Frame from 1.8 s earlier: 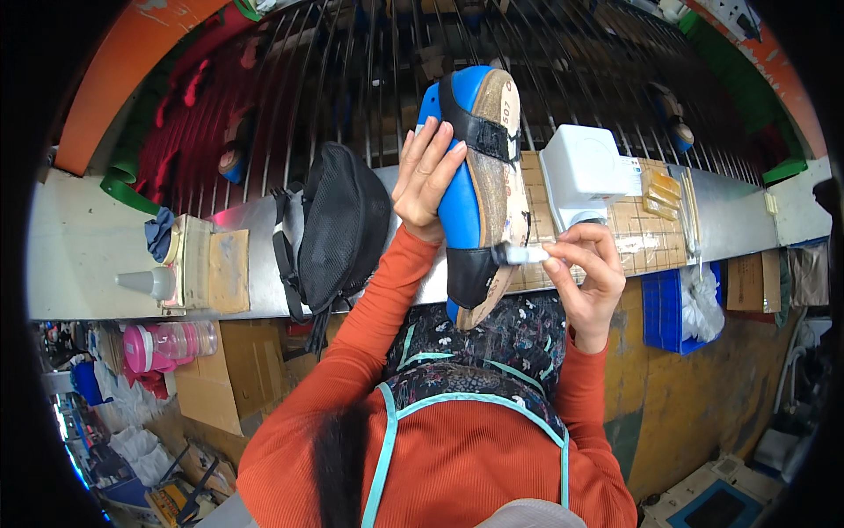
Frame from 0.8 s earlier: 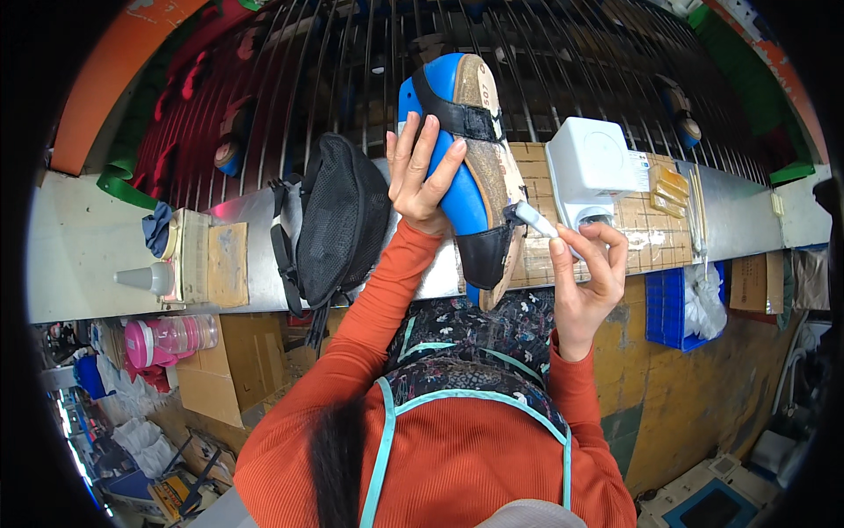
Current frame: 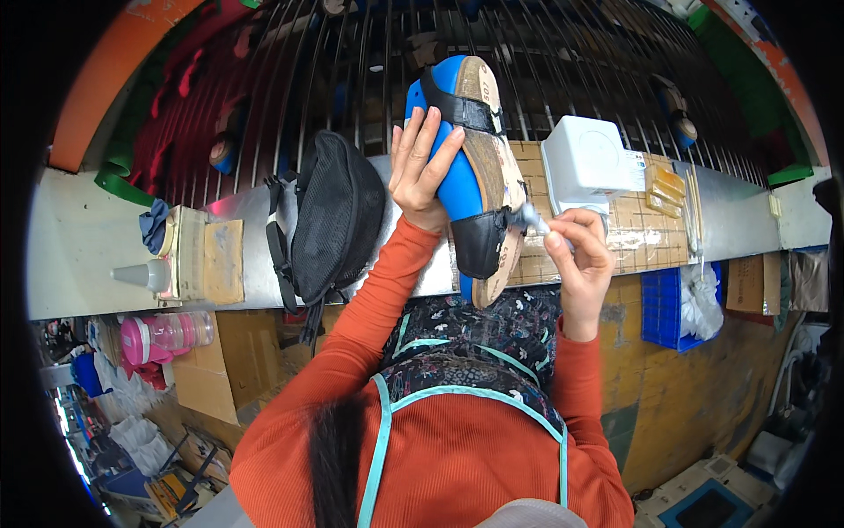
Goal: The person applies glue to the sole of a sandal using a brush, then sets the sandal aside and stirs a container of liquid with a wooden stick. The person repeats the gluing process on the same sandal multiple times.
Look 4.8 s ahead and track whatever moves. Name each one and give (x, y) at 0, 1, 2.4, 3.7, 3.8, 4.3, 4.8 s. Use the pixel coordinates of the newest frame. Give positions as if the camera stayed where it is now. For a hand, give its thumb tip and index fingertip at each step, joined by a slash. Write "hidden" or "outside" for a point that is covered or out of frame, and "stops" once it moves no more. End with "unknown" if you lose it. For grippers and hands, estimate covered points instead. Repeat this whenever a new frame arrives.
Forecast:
black-strapped sandal on blue last: (471, 178) (472, 172) (481, 171) (478, 161) (477, 159) (496, 165) (512, 178)
white glue brush: (538, 223) (534, 222) (546, 230) (550, 231) (547, 236) (550, 237) (554, 208)
left hand: (467, 155)/(465, 130) (460, 151)/(461, 123) (471, 149)/(469, 112) (469, 146)/(459, 104) (469, 146)/(459, 103) (481, 153)/(472, 105) (500, 187)/(497, 133)
right hand: (541, 241)/(543, 226) (544, 234)/(549, 221) (556, 249)/(558, 234) (552, 246)/(560, 234) (548, 247)/(556, 235) (549, 248)/(557, 234) (561, 220)/(566, 203)

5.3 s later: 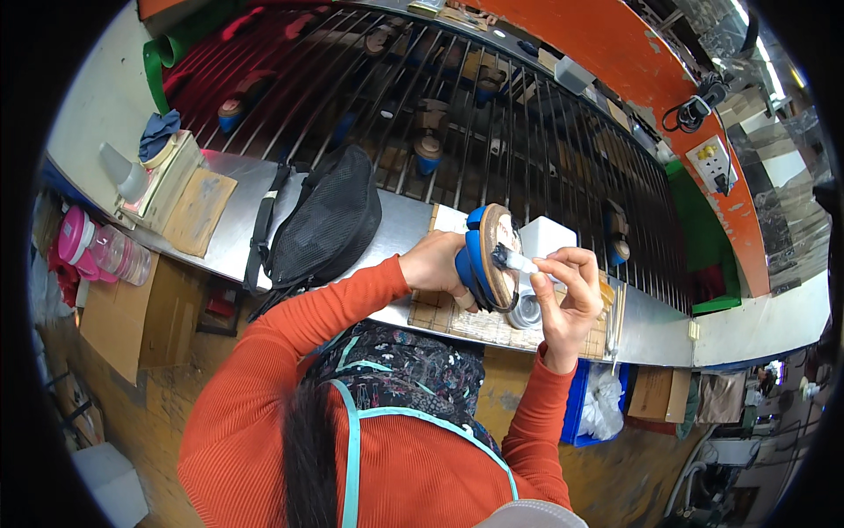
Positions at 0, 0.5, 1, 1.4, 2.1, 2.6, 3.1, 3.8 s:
black-strapped sandal on blue last: (489, 257) (475, 289) (467, 316) (465, 323) (465, 327) (466, 325) (460, 327) (436, 298)
white glue brush: (526, 265) (506, 284) (497, 302) (500, 314) (507, 301) (502, 278) (493, 314) (561, 335)
left hand: (468, 305)/(479, 261) (450, 352)/(478, 324) (441, 373)/(472, 347) (440, 377)/(471, 353) (447, 378)/(472, 348) (446, 382)/(469, 352) (438, 380)/(471, 355) (463, 289)/(486, 265)
right hand: (529, 273)/(536, 262) (508, 290)/(514, 278) (499, 306)/(504, 294) (503, 314)/(507, 302) (514, 306)/(518, 296) (510, 286)/(513, 276) (499, 316)/(502, 304) (552, 345)/(559, 337)

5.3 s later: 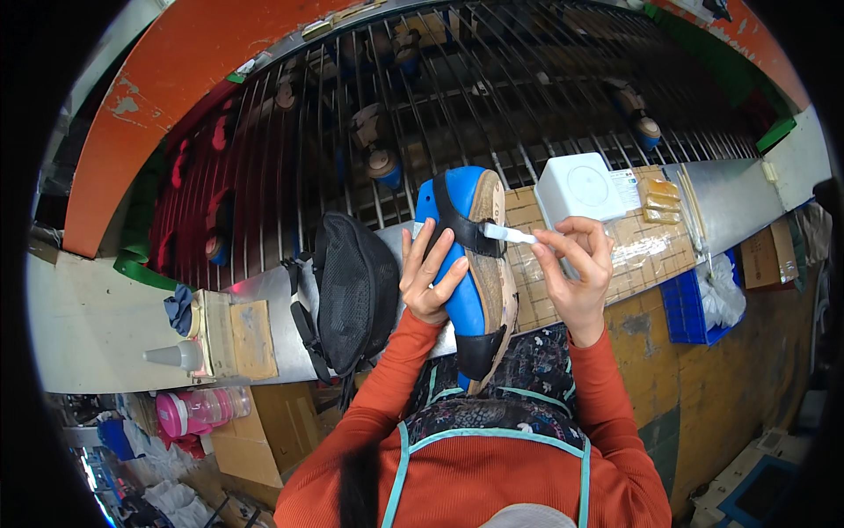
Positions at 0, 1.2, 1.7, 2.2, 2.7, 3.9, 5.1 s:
black-strapped sandal on blue last: (472, 271) (451, 278) (471, 270) (502, 283) (493, 284) (509, 284) (491, 281)
white glue brush: (518, 236) (605, 261) (609, 279) (544, 270) (530, 239) (552, 266) (532, 258)
left hand: (471, 267)/(469, 260) (395, 239)/(483, 231) (416, 241)/(481, 227) (472, 270)/(503, 262) (475, 279)/(491, 262) (482, 248)/(514, 253) (460, 238)/(495, 248)
right hand: (534, 250)/(539, 235) (621, 269)/(623, 266) (616, 277)/(615, 281) (555, 280)/(559, 264) (544, 257)/(550, 240) (568, 272)/(572, 259) (545, 276)/(550, 261)

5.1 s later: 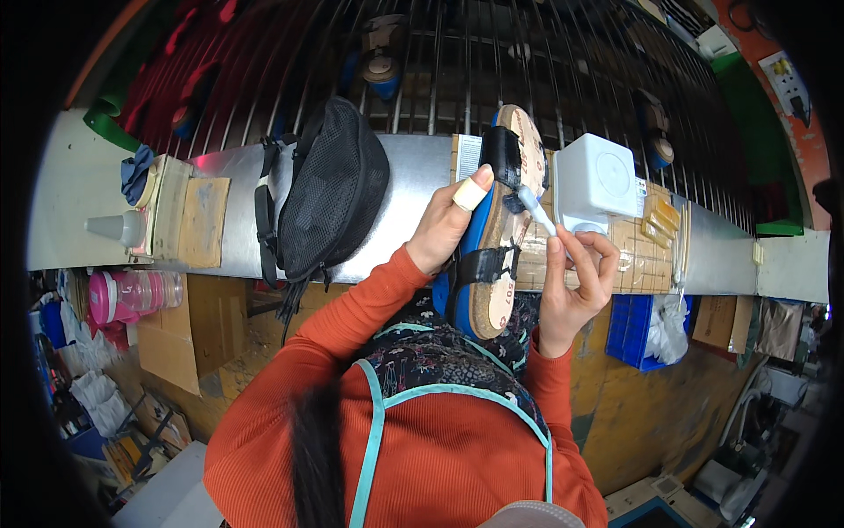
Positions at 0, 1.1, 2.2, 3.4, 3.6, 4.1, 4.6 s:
black-strapped sandal on blue last: (492, 224) (497, 217) (500, 214) (477, 203) (481, 202) (487, 212) (478, 240)
white glue brush: (542, 218) (541, 248) (540, 260) (530, 263) (533, 263) (532, 275) (507, 262)
left hand: (481, 167)/(504, 194) (496, 163)/(509, 184) (499, 150)/(519, 170) (480, 161)/(477, 159) (482, 160)/(481, 159) (484, 144)/(505, 162) (482, 175)/(522, 196)
right hand: (548, 240)/(560, 227) (552, 261)/(562, 247) (555, 271)/(563, 257) (542, 284)/(551, 270) (543, 281)/(553, 268) (544, 285)/(552, 270) (527, 260)/(527, 242)

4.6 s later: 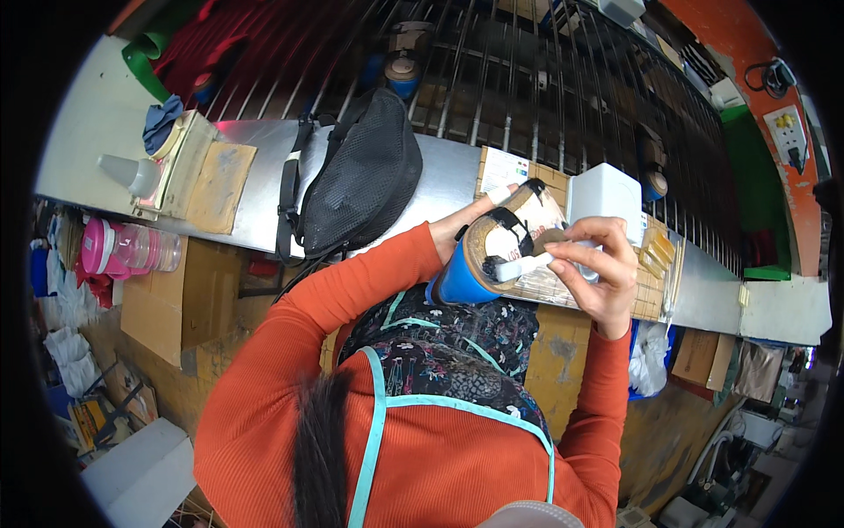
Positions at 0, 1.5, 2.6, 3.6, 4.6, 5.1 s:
black-strapped sandal on blue last: (498, 244) (489, 323) (514, 217) (499, 172) (547, 215) (543, 214)
white glue brush: (530, 264) (493, 279) (593, 182) (635, 275) (622, 218) (610, 226)
left hand: (512, 185)/(543, 210) (481, 281)/(520, 304) (496, 172)/(533, 187) (525, 139)/(541, 83) (544, 198)/(568, 204) (547, 198)/(569, 192)
right hand: (547, 265)/(551, 247) (512, 267)/(501, 253) (594, 215)/(609, 205) (632, 292)/(639, 283) (622, 242)/(639, 234) (614, 244)/(628, 235)

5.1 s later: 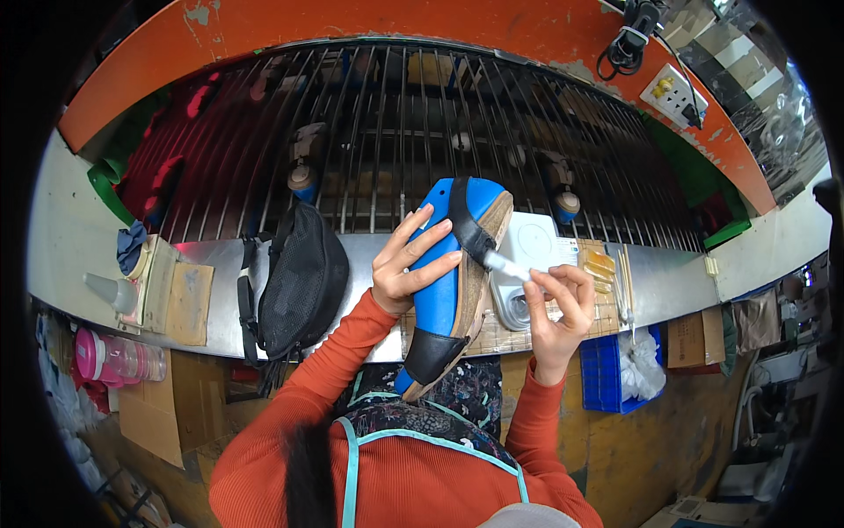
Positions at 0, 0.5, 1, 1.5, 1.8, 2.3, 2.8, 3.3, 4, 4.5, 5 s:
black-strapped sandal on blue last: (452, 280) (455, 279) (458, 282) (453, 212) (449, 178) (428, 173) (436, 175) stops
white glue brush: (514, 271) (510, 286) (515, 275) (536, 326) (533, 334) (568, 308) (570, 216) (526, 146) (283, 196) (202, 268) (210, 285)
sandal on blue last: (562, 189) (562, 189) (562, 189) (562, 189) (562, 189) (562, 189) (559, 189) (520, 116) hidden hidden hidden
left hand: (450, 265)/(462, 255) (451, 264)/(466, 258) (452, 268)/(467, 261) (422, 186)/(437, 181) (417, 166)/(445, 181) (397, 186)/(421, 181) (401, 197)/(433, 191) (416, 194)/(452, 204) (228, 299)/(234, 272) (226, 333)/(210, 315) (231, 320)/(215, 306)
right hand: (523, 284)/(533, 272) (523, 297)/(530, 285) (530, 299)/(541, 289) (542, 327)/(533, 323) (536, 334)/(527, 331) (574, 307)/(565, 313) (582, 193)/(570, 196) (513, 122)/(509, 122) (293, 206)/(294, 206) (223, 284)/(206, 264) (230, 301)/(220, 286)

